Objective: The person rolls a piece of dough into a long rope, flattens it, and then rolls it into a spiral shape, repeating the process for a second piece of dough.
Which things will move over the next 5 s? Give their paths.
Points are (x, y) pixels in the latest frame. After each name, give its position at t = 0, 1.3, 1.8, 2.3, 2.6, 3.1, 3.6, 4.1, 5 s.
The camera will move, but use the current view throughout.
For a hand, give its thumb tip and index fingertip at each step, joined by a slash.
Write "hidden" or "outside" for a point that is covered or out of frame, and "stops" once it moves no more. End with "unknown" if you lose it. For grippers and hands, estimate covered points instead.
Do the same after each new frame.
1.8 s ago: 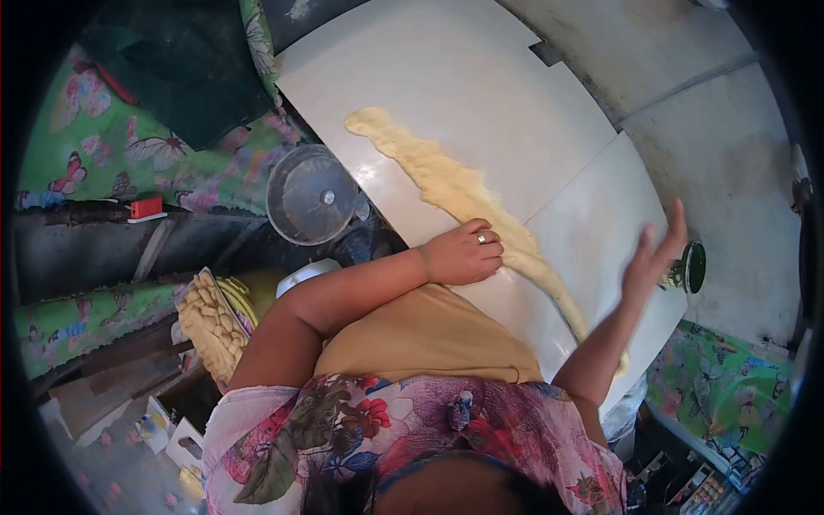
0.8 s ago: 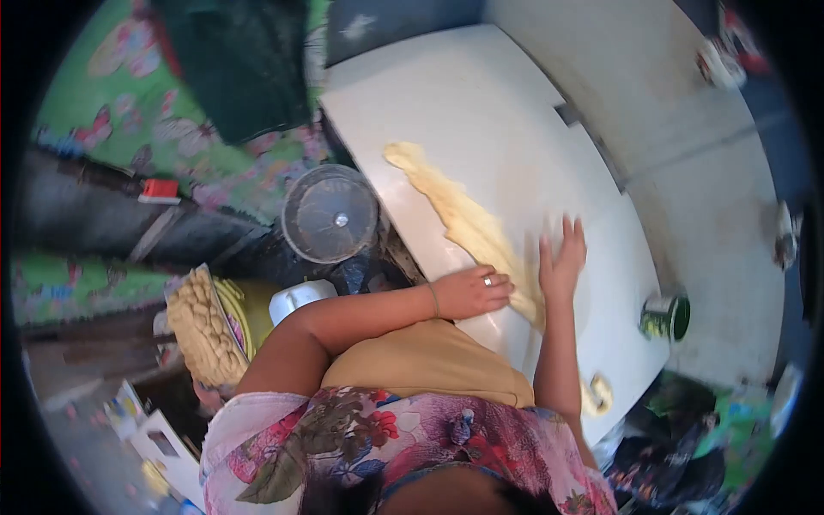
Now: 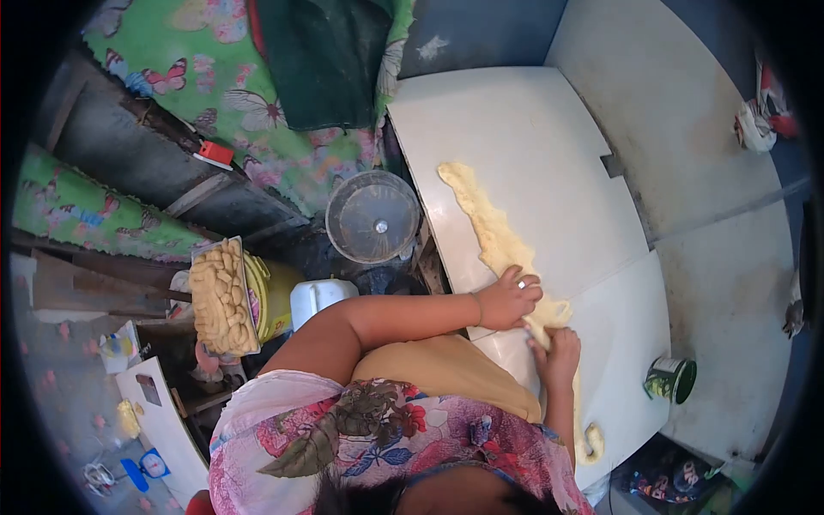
long piece of pale yellow dough: (546, 317) (552, 299) (550, 302) (554, 277) (550, 291) (566, 281) (569, 276) (556, 261) (552, 259)
left hand: (523, 330)/(522, 311) (528, 285)/(539, 274) (511, 295)/(512, 279) (508, 277)/(522, 252) (496, 275)/(501, 261) (492, 262)/(505, 230) (485, 201)/(479, 177) (479, 228)/(482, 209) (457, 221)/(455, 206)
right hand: (535, 341)/(547, 329) (533, 321)/(546, 298) (549, 307)/(563, 291) (536, 286)/(549, 261) (536, 289)/(548, 270) (520, 258)/(530, 237) (538, 234)/(553, 225) (497, 238)/(510, 215) (484, 231)/(492, 211)

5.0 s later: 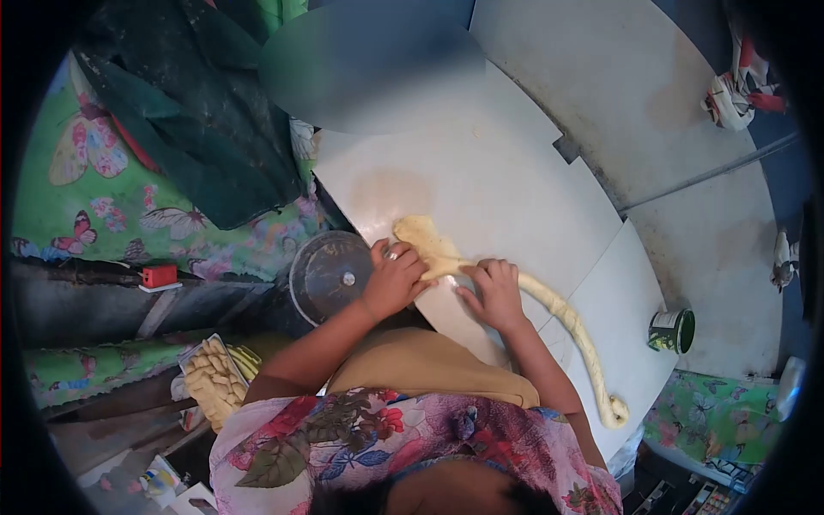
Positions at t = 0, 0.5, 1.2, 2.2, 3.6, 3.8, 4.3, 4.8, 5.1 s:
long piece of pale yellow dough: (538, 291) (541, 288) (542, 287) (567, 313) (586, 332) (578, 343) (596, 346) (584, 421) (585, 384)
left hand: (431, 281)/(424, 265) (433, 255)/(427, 228) (411, 238)/(413, 224) (447, 240)/(444, 204) (559, 321)/(558, 285) (555, 305)/(554, 275) (550, 312)/(548, 282) (494, 326)/(501, 313) (510, 341)/(522, 302)
right hand: (462, 284)/(464, 261) (443, 260)/(451, 226) (433, 256)/(434, 230) (455, 269)/(461, 233) (605, 304)/(624, 299) (577, 316)/(594, 299) (613, 319)/(634, 312) (601, 447)/(604, 434) (599, 413)/(610, 398)

